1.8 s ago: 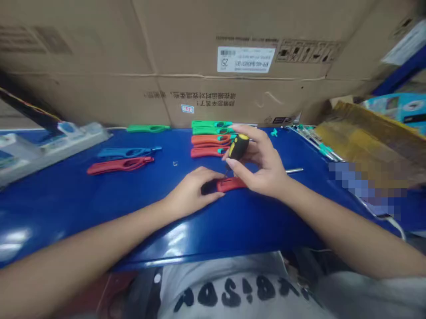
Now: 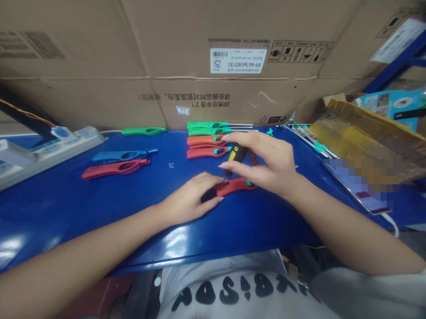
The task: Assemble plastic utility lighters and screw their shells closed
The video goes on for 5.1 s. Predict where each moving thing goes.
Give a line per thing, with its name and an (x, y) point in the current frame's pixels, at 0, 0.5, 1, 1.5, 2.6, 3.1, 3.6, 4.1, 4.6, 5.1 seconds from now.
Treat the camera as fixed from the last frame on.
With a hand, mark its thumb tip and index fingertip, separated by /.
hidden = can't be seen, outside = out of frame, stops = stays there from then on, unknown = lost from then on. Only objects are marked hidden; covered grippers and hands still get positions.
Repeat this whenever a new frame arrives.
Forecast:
right hand: (223, 166)/(218, 142) (236, 150)/(215, 125) (224, 167)/(220, 148) (238, 151)/(213, 131) (237, 152)/(213, 137) (225, 170)/(218, 151) (229, 165)/(218, 148) (233, 162)/(211, 147) (235, 161)/(211, 152) (233, 164)/(209, 148)

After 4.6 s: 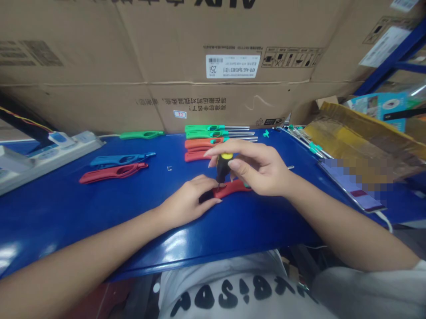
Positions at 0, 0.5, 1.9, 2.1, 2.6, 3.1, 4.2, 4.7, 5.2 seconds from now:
black and yellow screwdriver: (223, 166) (220, 165) (292, 114) (285, 127) (283, 148) stops
red utility lighter: (232, 188) (231, 188) (229, 189) (231, 186) (211, 151) stops
green lighter shell half: (142, 135) (142, 135) (142, 135) (142, 135) (142, 135) (142, 135) (155, 125) (229, 180) (233, 174)
left hand: (222, 200)/(227, 188) (221, 200)/(228, 187) (215, 204)/(217, 184) (213, 192)/(216, 184) (198, 153)/(199, 150) (200, 157)/(200, 147) (158, 133)/(156, 136) (226, 194)/(224, 194) (218, 182)/(219, 168)
right hand: (230, 163)/(206, 156) (229, 167)/(204, 151) (282, 121)/(279, 114) (281, 133)/(278, 131) (284, 158)/(278, 152) (277, 158)/(274, 152) (250, 161)/(238, 159) (234, 192)/(229, 191) (246, 183)/(250, 179)

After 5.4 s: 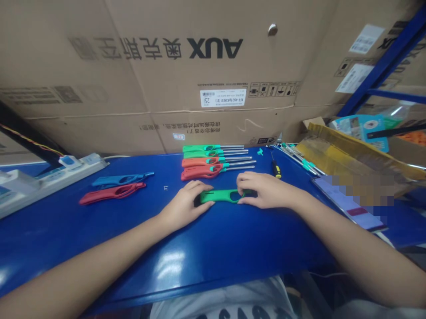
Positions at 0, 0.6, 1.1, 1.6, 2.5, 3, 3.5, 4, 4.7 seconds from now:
green lighter shell half: (222, 196) (219, 191) (221, 191) (220, 191) (212, 189) stops
green lighter shell half: (222, 198) (223, 198) (230, 210) (227, 210) (226, 206) (223, 206) (222, 207) (213, 203) (215, 204)
metal nozzle tube with wires: hidden hidden hidden hidden hidden hidden (288, 150) (242, 167) (238, 191)
left hand: (214, 202)/(215, 192) (212, 201)/(214, 189) (211, 199)/(212, 185) (214, 207)/(218, 195) (203, 205)/(217, 197) (201, 205)/(214, 198) (200, 204)/(211, 198) (191, 200)/(201, 196) (209, 197)/(202, 195)
right hand: (239, 202)/(244, 198) (236, 192)/(239, 191) (243, 195)/(254, 200) (239, 203)/(235, 195) (244, 172)/(244, 170) (293, 166)/(292, 161) (287, 157)/(290, 154) (247, 171)/(248, 172) (241, 193)/(239, 195)

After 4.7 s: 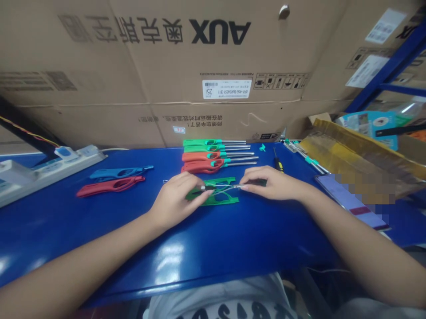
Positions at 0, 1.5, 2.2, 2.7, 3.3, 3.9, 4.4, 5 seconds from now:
metal nozzle tube with wires: (240, 187) (239, 200) stops
left hand: (210, 192)/(203, 190) (210, 199)/(211, 196) (204, 197)/(209, 198) stops
right hand: (243, 189)/(241, 191) (243, 198)/(252, 205) (227, 202)/(227, 203) (228, 204)/(234, 203) (228, 201)/(228, 202) stops

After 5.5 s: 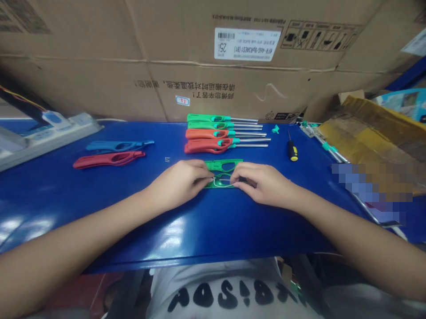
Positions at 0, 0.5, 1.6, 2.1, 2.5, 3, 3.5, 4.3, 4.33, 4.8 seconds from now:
green lighter shell half: (215, 182) (215, 182) (221, 189) (222, 190) (222, 189) stops
metal nozzle tube with wires: (247, 182) (247, 182) (258, 183) (260, 185) (254, 190) (254, 190) (254, 187) (257, 188) (257, 188) (256, 184)
left hand: (210, 180)/(215, 181) (209, 181)/(214, 181) (215, 197)/(219, 189) (217, 198)/(219, 192) (214, 196)/(220, 192) (209, 201)/(229, 194) stops
right hand: (236, 183)/(232, 185) (237, 183)/(233, 184) (233, 184)/(231, 185) (235, 184)/(236, 187) (242, 196)/(239, 192) (242, 196)/(242, 194) (241, 193)/(243, 191) (246, 191)/(245, 195) (246, 191)/(245, 195) (243, 187)/(244, 190)

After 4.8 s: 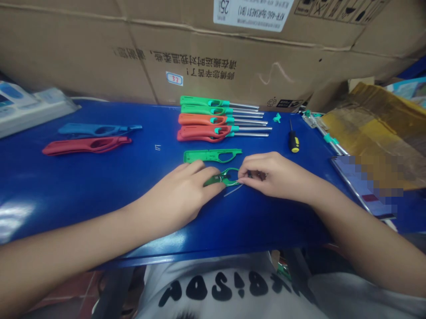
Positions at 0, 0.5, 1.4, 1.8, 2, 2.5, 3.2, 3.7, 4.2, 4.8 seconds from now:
metal nozzle tube with wires: (256, 176) (255, 178) (254, 181) (254, 181) (255, 181) (259, 177) (261, 177) (262, 176) (270, 169) (271, 170)
left hand: (206, 191)/(224, 187) (203, 193)/(229, 187) (206, 194)/(226, 187) (206, 191)/(227, 185) (210, 186)/(224, 186) (210, 186)/(226, 184) (210, 186)/(225, 185) (210, 185)/(223, 183) (207, 185)/(223, 182) (206, 183)/(222, 178)
right hand: (241, 179)/(242, 183) (241, 179)/(242, 183) (241, 182)/(237, 185) (242, 183)/(234, 185) (242, 183)/(232, 185) (253, 180)/(245, 183) (255, 179)/(246, 184) (252, 178)/(243, 183) (276, 133)/(269, 131) (306, 130)/(307, 119)

